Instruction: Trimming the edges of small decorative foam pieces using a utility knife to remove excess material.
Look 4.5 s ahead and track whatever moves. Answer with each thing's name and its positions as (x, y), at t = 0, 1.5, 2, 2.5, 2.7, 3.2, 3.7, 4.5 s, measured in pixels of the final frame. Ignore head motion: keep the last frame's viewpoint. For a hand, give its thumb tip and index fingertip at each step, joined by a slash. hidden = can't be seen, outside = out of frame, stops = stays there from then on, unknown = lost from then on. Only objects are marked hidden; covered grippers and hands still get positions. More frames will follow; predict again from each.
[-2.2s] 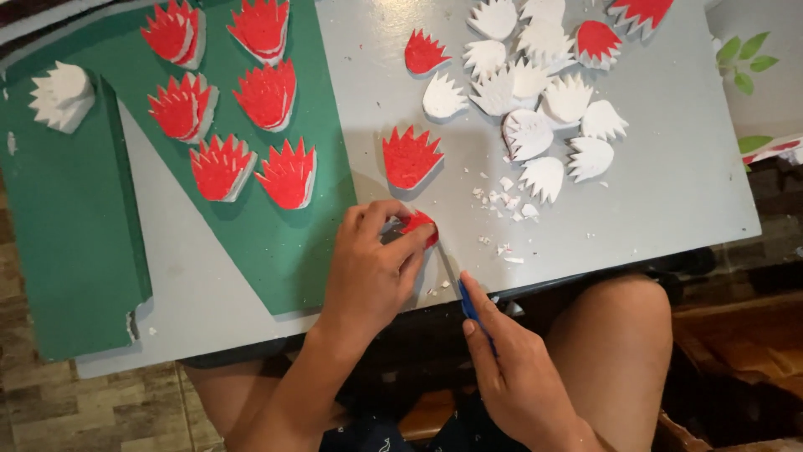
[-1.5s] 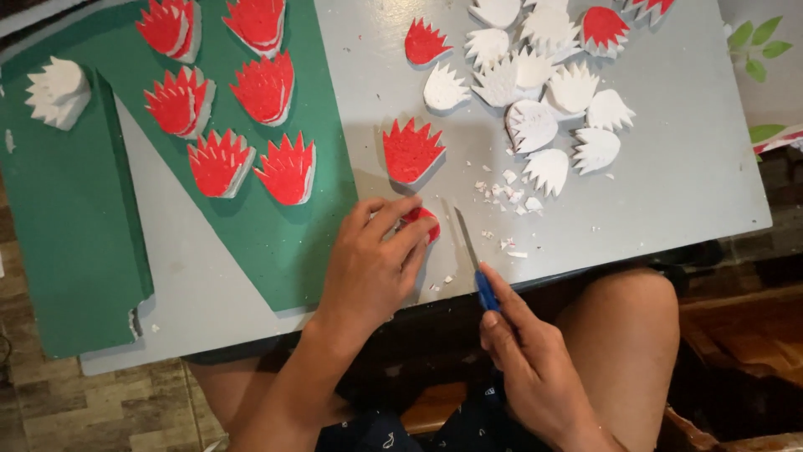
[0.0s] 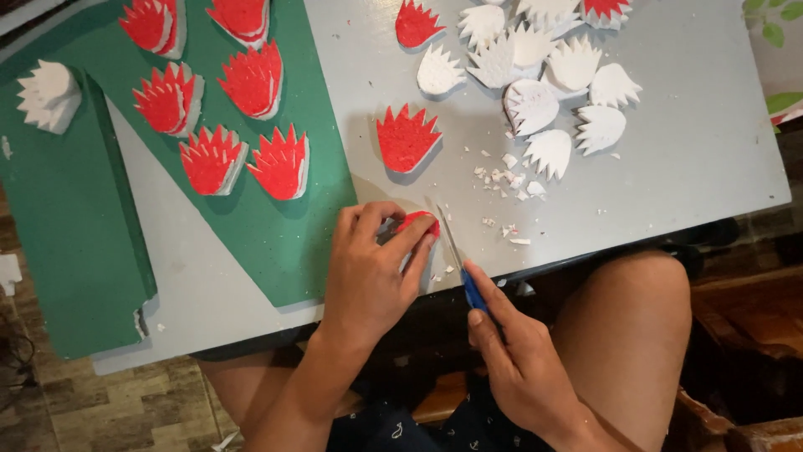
blue-handled utility knife: (467, 276) (473, 279) (470, 277) (490, 277) (471, 288) (460, 291) (464, 293) (467, 290)
small red foam tulip piece: (418, 229) (419, 230) (419, 230) (412, 237) stops
left hand: (429, 231)/(432, 217) (429, 233)/(430, 223) (432, 232)/(425, 209) (416, 235)/(411, 221) (409, 241)/(422, 230) (418, 245)/(425, 233) stops
right hand: (476, 317)/(467, 262) (484, 316)/(471, 264) (482, 311)/(469, 261) (502, 316)/(492, 259) (482, 329)/(474, 272) (469, 327)/(461, 273) (474, 328)/(460, 274) (481, 322)/(466, 271)

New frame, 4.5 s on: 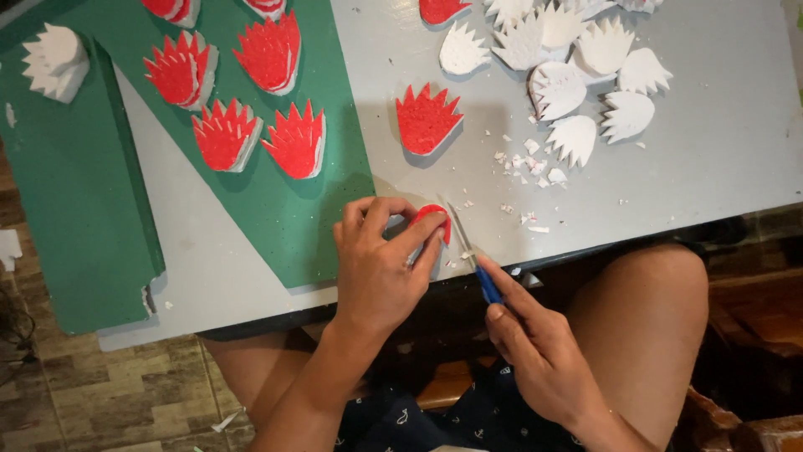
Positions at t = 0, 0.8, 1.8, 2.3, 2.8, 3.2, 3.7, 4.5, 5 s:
blue-handled utility knife: (483, 275) (484, 268) (480, 276) (482, 278) (494, 271) (492, 270) (485, 274) (524, 195) (550, 179)
small red foam tulip piece: (429, 225) (430, 225) (431, 226) (432, 226) (431, 226) (434, 229) (433, 227) (455, 249) (456, 243)
left hand: (437, 227)/(445, 215) (434, 228)/(444, 215) (438, 227)/(444, 215) (440, 227)/(445, 213) (440, 229)/(428, 195) (439, 228)/(445, 212) (439, 230)/(447, 217) (463, 244)/(456, 229) (460, 239)/(451, 211)
right hand: (497, 308)/(482, 256) (502, 297)/(474, 254) (494, 306)/(477, 258) (497, 309)/(477, 262) (508, 300)/(492, 253) (507, 301)/(489, 251) (498, 303)/(479, 256) (487, 229)/(500, 201) (517, 211)/(519, 183)

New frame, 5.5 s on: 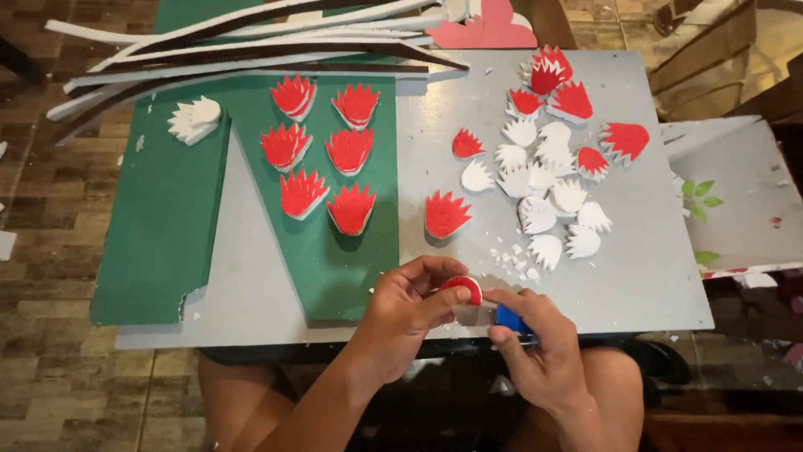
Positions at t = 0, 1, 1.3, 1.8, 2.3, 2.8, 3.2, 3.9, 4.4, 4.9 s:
blue-handled utility knife: (506, 316) (532, 326) (578, 308) (634, 290) (601, 285) (602, 289) (592, 289) (601, 290) (599, 288) (594, 288)
small red foam tulip piece: (460, 293) (470, 320) (505, 306) (584, 273) (560, 260) (559, 258) (552, 259) (542, 261) (538, 264) (523, 259)
large red foam tulip piece: (445, 213) (445, 213) (445, 213) (456, 217) (510, 228) (548, 241) (550, 240) (542, 245) (538, 248) (522, 243)
left hand: (469, 293)/(463, 274) (480, 319)/(475, 284) (444, 273)/(452, 255) (456, 227)/(430, 216) (501, 236)/(476, 223) (540, 276)/(517, 242) (541, 280)/(525, 237) (546, 272)/(524, 244) (538, 275)/(520, 247) (532, 269)/(513, 244)
right hand: (494, 329)/(487, 296) (500, 330)/(494, 306) (522, 312)/(527, 304) (593, 279)/(585, 248) (556, 281)/(577, 277) (554, 276)/(572, 275) (548, 280)/(559, 285) (554, 274)/(562, 271) (545, 275)/(556, 276) (541, 279)/(549, 269)

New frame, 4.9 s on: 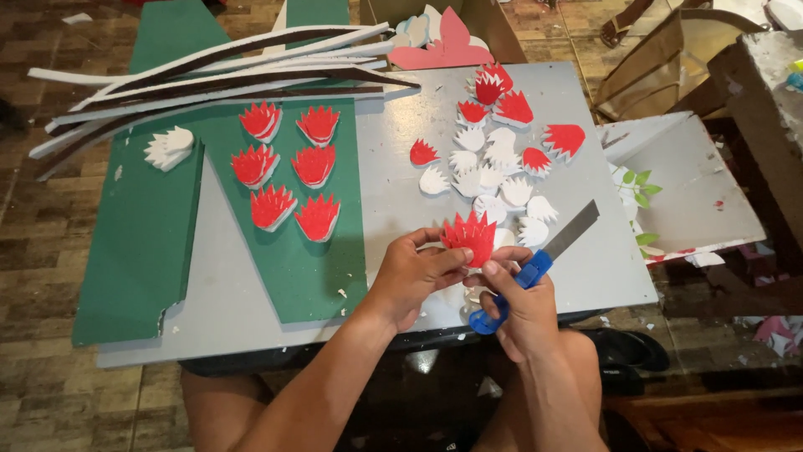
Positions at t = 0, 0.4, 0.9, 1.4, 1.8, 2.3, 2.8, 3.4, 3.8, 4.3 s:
blue-handled utility knife: (534, 267) (537, 265) (493, 278) (480, 284) (510, 270) (514, 268) (525, 275) (478, 282) (481, 288) (414, 316)
small red foam tulip piece: (470, 247) (462, 255) (444, 259) (437, 261) (429, 259) (434, 268) (420, 276) (391, 276) (370, 276) (361, 289)
large red foam tulip piece: (468, 234) (463, 243) (455, 249) (448, 249) (440, 250) (435, 255) (410, 264) (376, 262) (363, 264) (364, 283)
left hand: (475, 253)/(462, 235) (481, 266)/(467, 234) (454, 261)/(453, 252) (444, 271)/(454, 252) (438, 268)/(445, 249) (446, 275)/(434, 252) (434, 290)/(424, 264) (396, 287)/(390, 269) (378, 281)/(382, 260) (370, 279)/(366, 274)
right hand: (488, 264)/(496, 255) (492, 261)/(495, 252) (495, 286)/(483, 272) (474, 292)/(473, 270) (510, 275)/(499, 263) (495, 264)/(471, 263) (488, 268)/(488, 276) (427, 291)/(429, 268) (464, 283)/(436, 259) (400, 337)/(409, 294)

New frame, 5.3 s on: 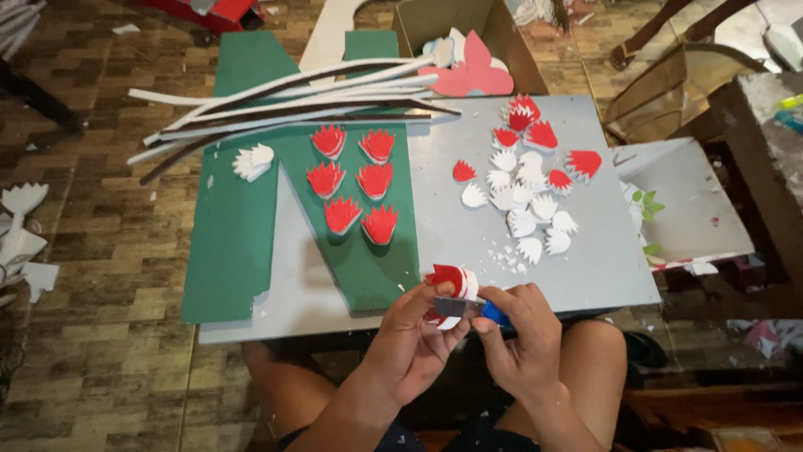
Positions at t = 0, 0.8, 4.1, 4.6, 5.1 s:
blue-handled utility knife: (487, 311) (529, 241) (463, 249) (459, 236) (456, 236)
small red foam tulip piece: (445, 293) (436, 279) (349, 262) stops
large red foam tulip piece: (457, 288) (438, 276) (346, 257) stops
left hand: (450, 287)/(450, 284) (447, 277)/(436, 259) unknown
right hand: (480, 322)/(481, 292) (526, 246)/(512, 242) (557, 282)/(558, 267) (459, 259)/(470, 227) (454, 249)/(467, 232)

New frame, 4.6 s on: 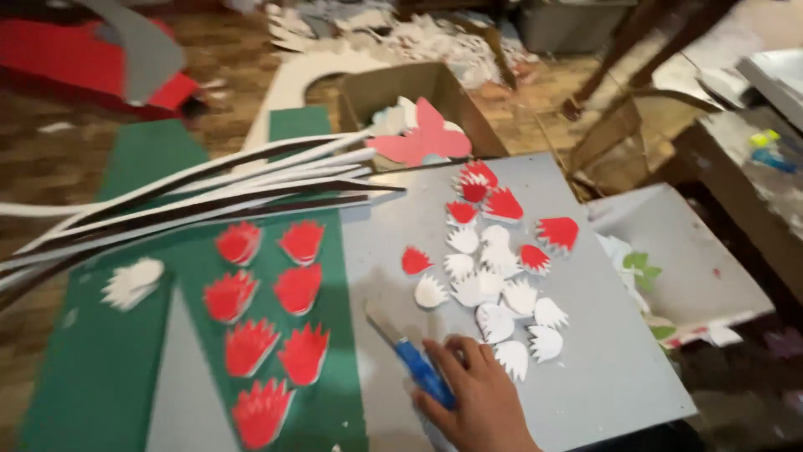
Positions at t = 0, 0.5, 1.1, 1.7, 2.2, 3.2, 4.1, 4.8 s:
blue-handled utility knife: (413, 360) (413, 353) (413, 347) (514, 332) (563, 228) (564, 251) (449, 329) (407, 410)
large red foam tulip piece: (557, 232) (557, 232) (557, 232) (557, 232) (555, 240) (411, 354) (403, 333) (411, 329)
small red foam tulip piece: (533, 257) (533, 257) (533, 257) (533, 257) (533, 257) (535, 268) (424, 361) (424, 361)
right hand: (417, 394)/(427, 344) (411, 372)/(428, 342) (414, 371)/(424, 338) (511, 347)/(506, 323) (532, 247)/(567, 227) (533, 268)/(550, 265) (454, 351)/(443, 316) (418, 440)/(416, 368)

